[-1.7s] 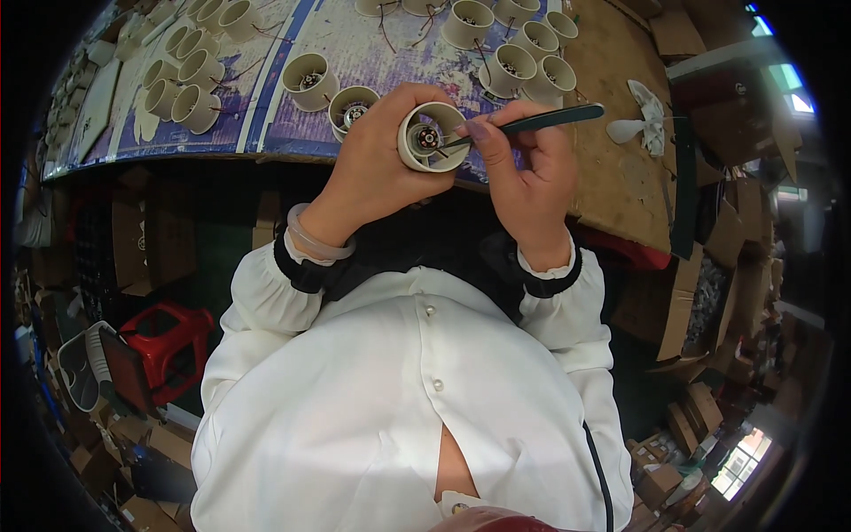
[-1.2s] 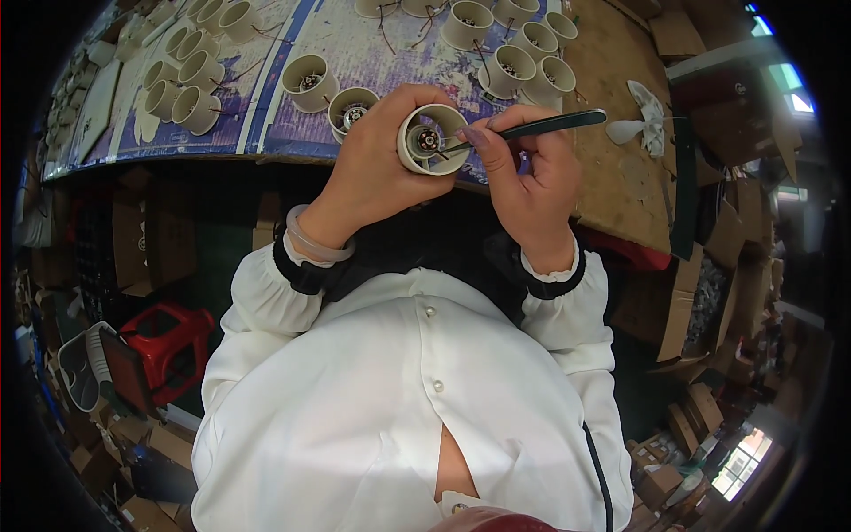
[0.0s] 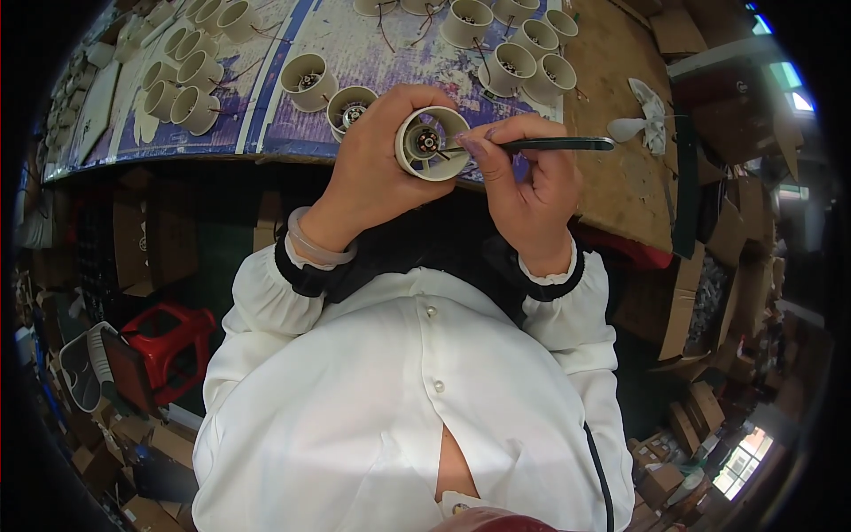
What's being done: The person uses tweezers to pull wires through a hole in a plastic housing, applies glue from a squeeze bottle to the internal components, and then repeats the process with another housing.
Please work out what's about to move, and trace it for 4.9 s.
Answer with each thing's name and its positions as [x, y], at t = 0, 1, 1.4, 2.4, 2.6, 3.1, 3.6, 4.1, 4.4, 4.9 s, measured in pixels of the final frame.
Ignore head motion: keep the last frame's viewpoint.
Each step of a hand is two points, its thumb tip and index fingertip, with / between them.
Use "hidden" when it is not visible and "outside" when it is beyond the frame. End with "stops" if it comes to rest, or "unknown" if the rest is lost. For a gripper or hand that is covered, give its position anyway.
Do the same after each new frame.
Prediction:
cream plastic housing with wires: [432, 144] [431, 142] [434, 144] [480, 136] [461, 122] [451, 128] [439, 124] [410, 102] stops
dark green tweezers: [532, 144] [523, 144] [525, 147] [541, 128] [543, 122] [550, 128] stops
translucent glue squeeze bottle: [626, 129] [626, 129] [626, 129] [626, 129] [626, 129] [626, 129] [599, 137] [547, 159] [563, 155] [555, 153]
left hand: [455, 170]/[448, 109] [455, 169]/[446, 111] [456, 164]/[447, 113] [504, 182]/[490, 112] [485, 156]/[467, 95] [456, 150]/[453, 97] [453, 149]/[445, 93] [443, 134]/[417, 70] [437, 133]/[408, 67] [439, 138]/[409, 70]
right hand: [469, 142]/[488, 134] [464, 142]/[483, 131] [466, 146]/[485, 139] [558, 147]/[563, 138] [556, 149]/[567, 138] [629, 142]/[640, 143] [583, 146]/[596, 128] [547, 166]/[544, 149] [570, 152]/[561, 142] [554, 151]/[550, 144]

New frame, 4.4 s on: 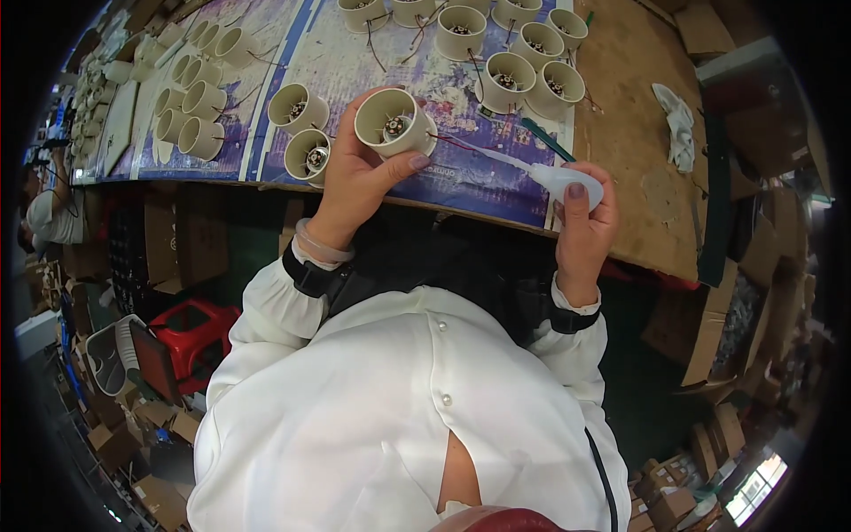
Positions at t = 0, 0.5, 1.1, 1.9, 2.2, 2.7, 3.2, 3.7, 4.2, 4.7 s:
cream plastic housing with wires: [394, 124] [396, 128] [423, 145] stops
translucent glue squeeze bottle: [564, 184] [553, 182] [564, 195] [566, 213] [568, 216] [569, 219] stops
left hand: [425, 162]/[395, 91] [428, 167]/[396, 94] [452, 182]/[425, 109] [453, 184]/[426, 110] unknown
right hand: [574, 178]/[568, 165] [556, 177]/[555, 167] [564, 198]/[569, 182] [553, 223]/[581, 201] [550, 230]/[580, 204] [546, 237]/[583, 208] [543, 237]/[583, 208] [541, 237]/[583, 209] [541, 240]/[582, 212] [536, 242]/[578, 204]

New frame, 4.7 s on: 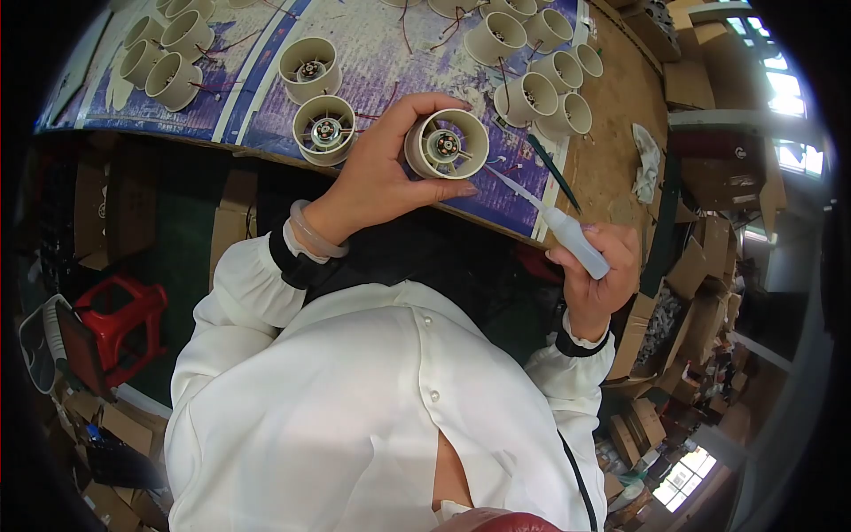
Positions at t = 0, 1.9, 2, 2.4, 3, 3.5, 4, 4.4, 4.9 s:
cream plastic housing with wires: [447, 144] [445, 143] [445, 143] [446, 144] [447, 149] [445, 153] [233, 6] [270, 13] [264, 10]
translucent glue squeeze bottle: [574, 241] [574, 244] [572, 244] [572, 246] [573, 244] [609, 246] [600, 216] [583, 201] [542, 178]
cream plastic housing with wires: [310, 69] [310, 69] [310, 69] [310, 69] [310, 69] [310, 69] [310, 69] [310, 69] [300, 50]
left hand: [467, 194]/[460, 111] [467, 193]/[459, 110] [466, 194]/[458, 110] [467, 195]/[459, 111] [465, 195]/[461, 112] [461, 199]/[460, 115] [277, 14]/outside [279, 29]/outside [318, 86]/[307, 13]
right hand: [536, 251]/[588, 227] [542, 251]/[588, 234] [542, 250]/[587, 233] [534, 255]/[588, 235] [537, 254]/[588, 233] [606, 253]/[619, 237] [606, 235]/[608, 208] [592, 217]/[594, 185] [547, 190]/[552, 164]

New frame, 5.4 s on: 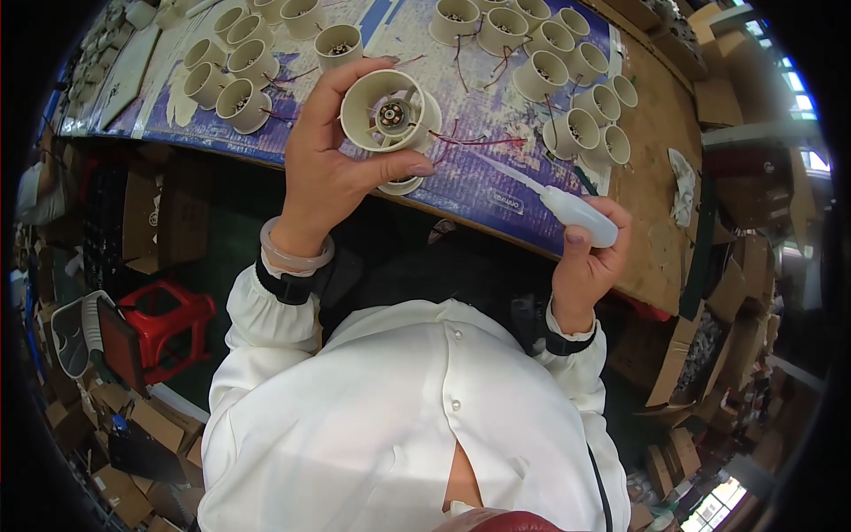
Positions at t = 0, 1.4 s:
cream plastic housing with wires: [388, 113] [417, 141]
left hand: [429, 171]/[388, 70] [455, 194]/[412, 103]
right hand: [571, 231]/[590, 202] [549, 236]/[580, 212]

